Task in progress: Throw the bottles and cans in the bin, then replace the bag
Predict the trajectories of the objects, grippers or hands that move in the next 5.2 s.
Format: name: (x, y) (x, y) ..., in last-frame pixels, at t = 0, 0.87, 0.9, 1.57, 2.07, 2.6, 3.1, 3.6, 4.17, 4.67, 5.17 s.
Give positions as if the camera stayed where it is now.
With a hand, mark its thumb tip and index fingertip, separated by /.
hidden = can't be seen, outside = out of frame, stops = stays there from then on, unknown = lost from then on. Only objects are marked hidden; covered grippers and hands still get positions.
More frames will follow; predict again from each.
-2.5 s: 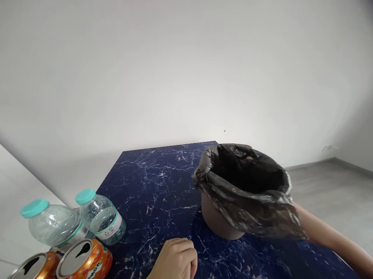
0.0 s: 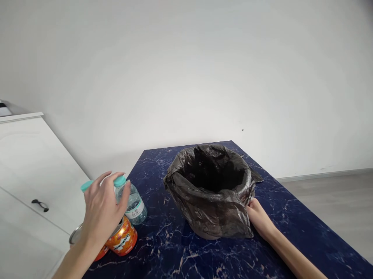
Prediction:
clear water bottle with teal cap: (133, 202) (174, 131) (182, 131) (213, 158) (217, 171) stops
clear water bottle with teal cap: (89, 190) (89, 190) (89, 190) (89, 190) (89, 190) (89, 190) (89, 190) (105, 184) (129, 175) (242, 101) (226, 162)
left hand: (131, 184)/(126, 174) (170, 111)/(143, 94) (176, 110)/(153, 95) (221, 129)/(212, 119) (207, 145)/(210, 144) (175, 148)/(180, 141) (117, 174)/(103, 168) unknown
right hand: (231, 201)/(233, 204) (239, 196)/(239, 195) (240, 196)/(240, 193) (242, 194)/(242, 190) (241, 194)/(242, 191) (242, 195)/(241, 192) (241, 195)/(241, 194) (240, 195)/(242, 194) (240, 195)/(240, 196) (238, 194)/(237, 195) (236, 193)/(236, 194)

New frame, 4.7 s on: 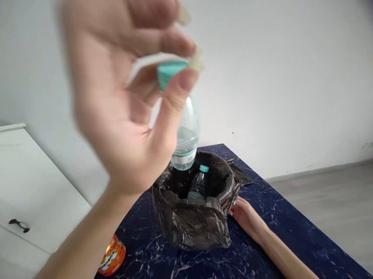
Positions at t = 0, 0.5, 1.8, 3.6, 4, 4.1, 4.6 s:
clear water bottle with teal cap: (184, 130) (209, 172) (209, 183) stops
orange soda can: (112, 256) (112, 256) (112, 256) hidden (125, 165) (165, 153) (193, 171)
left hand: (190, 65)/(183, 28) (225, 139)/(225, 132) (220, 155)/(224, 158) unknown

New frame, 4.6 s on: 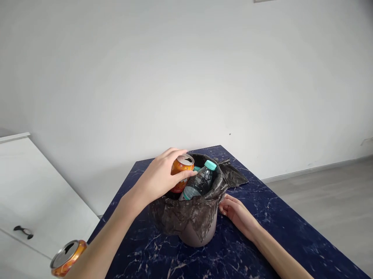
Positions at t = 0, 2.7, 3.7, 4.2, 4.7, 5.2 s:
black plastic trash bag: (188, 207) (188, 207) (188, 207) (180, 210) (171, 193) (176, 181)
orange soda can: (70, 259) (172, 166) (171, 188) stops
left hand: (196, 170)/(190, 154) (178, 168)/(167, 144) (150, 171)/(150, 171) (155, 170)/(153, 164) (125, 149)/(119, 147) (107, 161)/(98, 164)
right hand: (219, 200)/(220, 202) (218, 199)/(219, 202) (222, 193)/(221, 197) (221, 167)/(219, 159) (243, 135)/(244, 132) (270, 147)/(272, 144)

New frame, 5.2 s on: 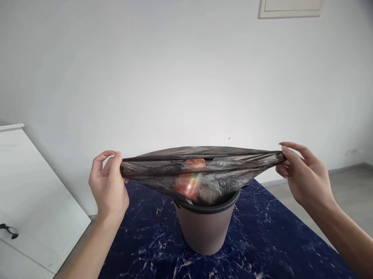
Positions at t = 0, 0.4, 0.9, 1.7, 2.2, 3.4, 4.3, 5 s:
black plastic trash bag: (203, 172) (204, 178) (206, 180) (212, 177) (251, 170) (237, 163) (219, 153) (220, 165)
left hand: (126, 154)/(115, 156) (136, 166)/(131, 166) (142, 166)/(138, 168) (151, 163)/(143, 163) (285, 206)/(256, 131) (188, 158)/(180, 144) (184, 140)/(179, 137) (248, 175)/(222, 127)
right hand: (280, 148)/(280, 145) (290, 159)/(271, 156) (260, 174)/(256, 175) (289, 177)/(284, 171) (288, 149)/(290, 148) (237, 123)/(231, 139) (211, 162)/(207, 142) (221, 181)/(229, 180)

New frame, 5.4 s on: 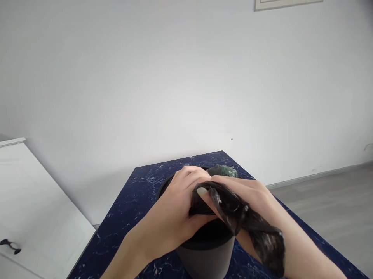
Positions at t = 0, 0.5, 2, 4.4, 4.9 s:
black plastic trash bag: (214, 203) (201, 195) (216, 201) hidden (207, 208)
left hand: (219, 211)/(225, 194) (170, 160)/(188, 170) (225, 192)/(225, 185) (268, 223)/(310, 242) (224, 238)/(189, 208)
right hand: (214, 217)/(211, 221) (251, 141)/(238, 173) (220, 169)/(196, 149) unknown

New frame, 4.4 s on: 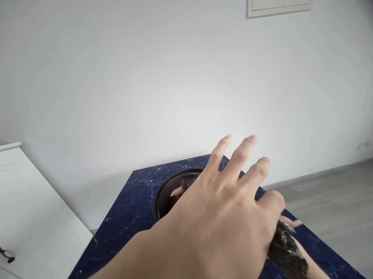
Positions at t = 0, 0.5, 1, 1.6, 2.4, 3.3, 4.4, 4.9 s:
black plastic trash bag: hidden (202, 208) (215, 209) (210, 210) (207, 207) (202, 212) (194, 208) (192, 207)
left hand: (259, 220)/(296, 236) (219, 236)/(184, 208) (226, 217)/(214, 197) (210, 205)/(207, 211) (194, 197)/(198, 203) (213, 180)/(213, 193) (170, 181)/(169, 187) (172, 179)/(172, 179)

